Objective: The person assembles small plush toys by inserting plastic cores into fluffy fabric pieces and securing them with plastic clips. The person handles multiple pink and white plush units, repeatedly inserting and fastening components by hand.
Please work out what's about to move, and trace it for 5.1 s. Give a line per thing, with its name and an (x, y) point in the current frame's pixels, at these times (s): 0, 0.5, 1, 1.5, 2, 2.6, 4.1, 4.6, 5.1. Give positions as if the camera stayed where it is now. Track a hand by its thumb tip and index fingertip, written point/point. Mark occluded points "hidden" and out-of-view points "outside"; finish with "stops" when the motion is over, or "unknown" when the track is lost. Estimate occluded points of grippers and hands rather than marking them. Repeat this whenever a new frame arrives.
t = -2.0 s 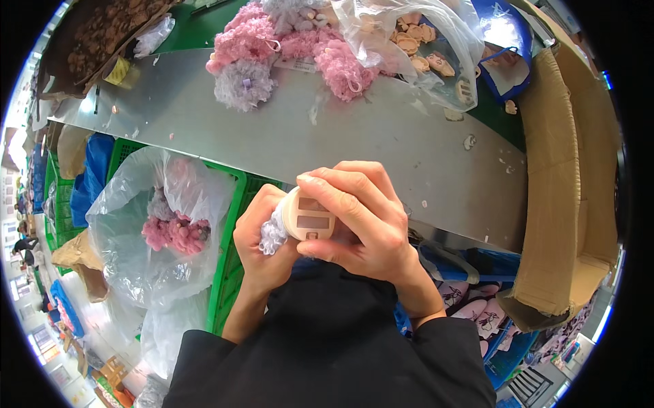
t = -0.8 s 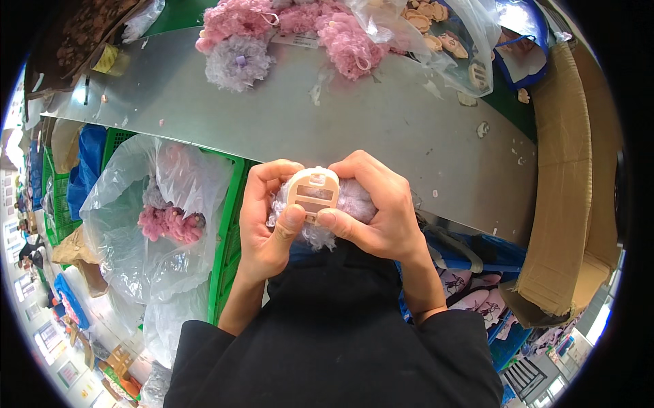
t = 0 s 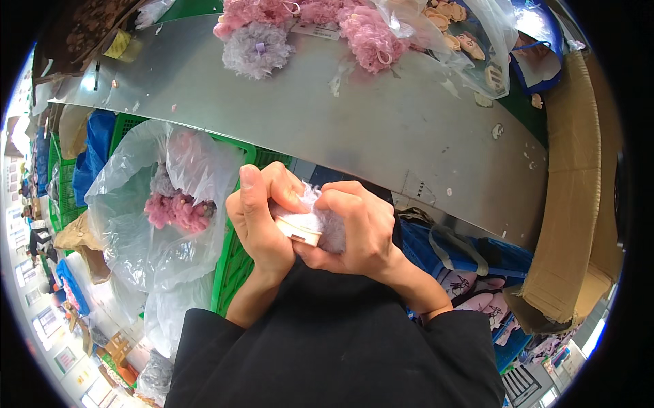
fluffy lavender plush toy: (323, 221) (335, 254) (370, 232) (348, 216) (343, 222) (321, 228) (331, 227) (321, 217) (313, 243)
beige slotted plastic clip: (297, 231) (316, 249) (350, 209) (321, 203) (318, 206) (357, 211) (329, 201) (331, 195) (312, 223)
left hand: (235, 173)/(291, 210) (294, 179)/(314, 232) (321, 182)/(346, 181) (271, 159)/(300, 202) (273, 157)/(302, 203) (271, 174)/(305, 214) (287, 153)/(320, 206) (338, 218)/(343, 177) (276, 199)/(307, 208)
right hand: (294, 229)/(318, 203) (316, 245)/(342, 242) (352, 203)/(366, 201) (308, 229)/(335, 181) (311, 224)/(334, 172) (352, 243)/(358, 174) (334, 228)/(343, 188) (333, 225)/(337, 187) (315, 249)/(317, 210)

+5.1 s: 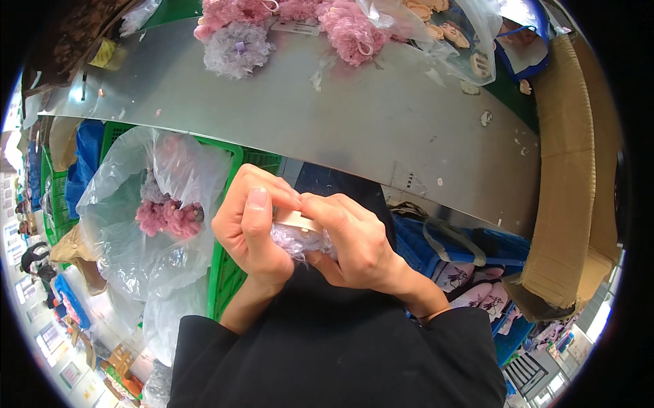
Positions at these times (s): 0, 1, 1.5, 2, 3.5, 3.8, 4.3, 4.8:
fluffy lavender plush toy: (300, 241) (312, 232) (307, 174) (295, 168) (317, 178) (314, 167) (333, 149) (284, 152)
beige slotted plastic clip: (297, 220) (308, 220) (335, 176) (324, 183) hidden hidden hidden hidden
left hand: (258, 197)/(292, 204) (259, 150)/(296, 207) (314, 177)/(308, 139) (301, 201)/(301, 149) (295, 169)/(281, 154) (292, 162)/(281, 134) (307, 165)/(284, 132) (255, 180)/(252, 131)
right hand: (304, 247)/(302, 206) (306, 223)/(317, 196) (315, 198)/(330, 150) (321, 186)/(337, 128) (335, 192)/(344, 201) (322, 178)/(338, 142) (354, 161)/(368, 131) (322, 198)/(303, 179)

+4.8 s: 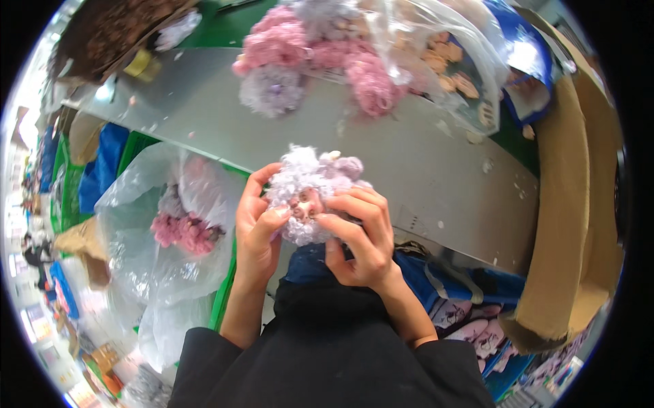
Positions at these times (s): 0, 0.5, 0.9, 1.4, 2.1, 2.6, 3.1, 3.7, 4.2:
fluffy lavender plush toy: (311, 190) (145, 225) (164, 224) (187, 224) stops
fluffy lavender plush toy: (272, 90) (272, 90) (272, 90) (272, 90) (272, 90) (272, 90) (305, 106) (362, 210) (357, 226)
fluffy pink plush toy: (375, 84) (375, 84) (375, 84) (375, 84) (391, 92) (383, 112) stops
left hand: (284, 211)/(283, 166) (148, 235)/(134, 227) (188, 212)/(189, 201) (307, 181)/(313, 173) (367, 106)/(385, 83) (300, 72)/(289, 47) (294, 119)/(296, 100) (342, 211)/(351, 177) (349, 229)/(354, 201)
right hand: (338, 233)/(326, 215) (375, 203)/(370, 190) (345, 321)/(360, 311) (391, 371)/(415, 359) (442, 323)/(443, 304) (457, 87)/(461, 73) (491, 116)/(483, 121) (378, 189)/(376, 191) (365, 216)/(377, 217)

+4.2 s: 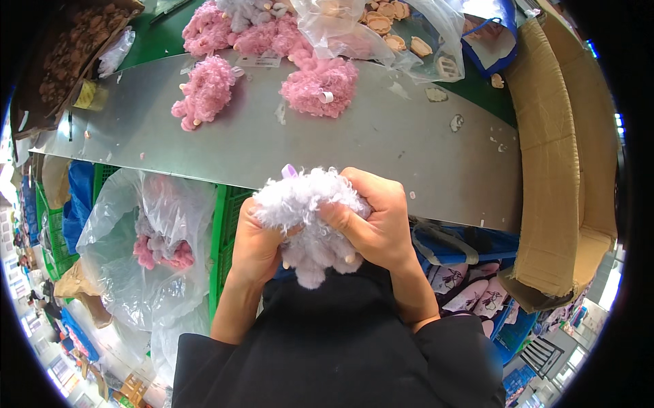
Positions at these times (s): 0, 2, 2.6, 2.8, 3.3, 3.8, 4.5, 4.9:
fluffy lavender plush toy: (312, 216) (289, 206) (276, 195) (280, 200) (280, 201) (287, 205) (292, 216) (288, 220)
beige plastic doll face: hidden (379, 212) (339, 217) (352, 212) (336, 206) (330, 211) (333, 217) (326, 211)
left hand: (302, 223)/(304, 191) (300, 206)/(289, 187) (279, 197)/(274, 178) (279, 197)/(275, 179) (284, 210)/(286, 192) (298, 226)/(289, 198) (297, 218)/(307, 208) (298, 211)/(303, 200)
right hand: (315, 206)/(332, 202) (369, 205)/(363, 186) (335, 214)/(320, 202) (343, 204)/(334, 181) (317, 206)/(315, 185) (311, 201)/(321, 181) (312, 227)/(324, 193) (312, 214)/(320, 198)

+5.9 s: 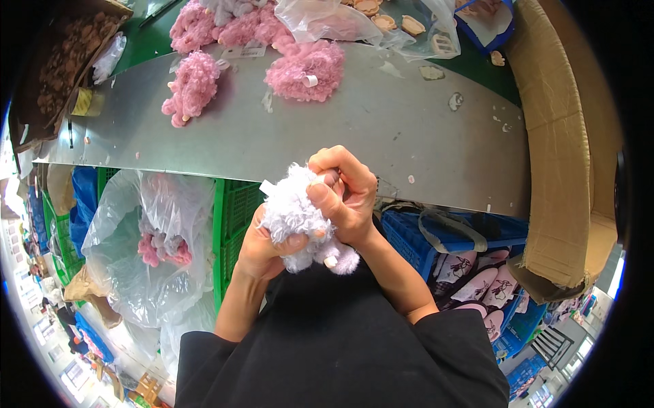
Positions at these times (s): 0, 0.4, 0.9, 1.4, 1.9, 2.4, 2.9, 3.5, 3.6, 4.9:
fluffy lavender plush toy: (301, 216) (287, 187) (291, 191) (294, 192) (295, 213) (319, 203) (312, 213) (299, 218) (299, 217) (322, 188)
beige plastic doll face: (332, 184) (327, 194) (335, 192) (324, 201) (317, 231) hidden hidden hidden hidden hidden
left hand: (297, 241)/(311, 195) (292, 194)/(291, 175) (297, 203)/(289, 184) (314, 205)/(299, 184) (295, 230)/(289, 199) (309, 213)/(297, 203) (319, 207)/(286, 215) (299, 238)/(291, 176) (306, 234)/(289, 172) (308, 199)/(309, 160)
right hand: (304, 188)/(310, 174) (298, 198)/(318, 178) (290, 208)/(325, 170) (314, 195)/(336, 171) (336, 231)/(297, 194) (326, 209)/(338, 195) (334, 208)/(341, 171) (302, 237)/(305, 176) (303, 236)/(305, 168) (459, 75)/(457, 69)

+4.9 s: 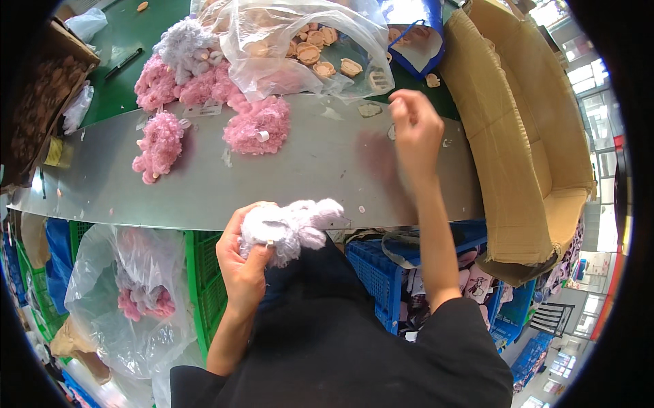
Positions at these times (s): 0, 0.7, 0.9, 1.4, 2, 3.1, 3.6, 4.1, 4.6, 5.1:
fluffy lavender plush toy: (284, 230) (274, 234) (270, 246) (253, 260) (255, 276) (288, 316) (288, 293) (274, 283) (273, 297) (271, 299)
beige slotted plastic clip: (379, 81) (406, 79) (400, 97) (268, 245) (266, 253) (266, 306) (264, 282) (245, 274) (253, 281) (256, 284)
left hand: (273, 241)/(269, 206) (256, 244)/(259, 230) (251, 249)/(257, 245) (247, 257)/(249, 258) (264, 271)/(261, 260) (225, 251)/(255, 296) (225, 259)/(256, 266) (200, 250)/(230, 271) (209, 247)/(250, 271) (215, 250)/(257, 269)
right hand: (394, 108)/(393, 103) (396, 77)/(402, 73) (392, 96)/(393, 98) (260, 240)/(250, 219) (258, 244)/(253, 228) (267, 306)/(278, 297) (263, 283)/(272, 268) (249, 290)/(259, 260) (269, 268)/(272, 260) (268, 293)/(283, 281)

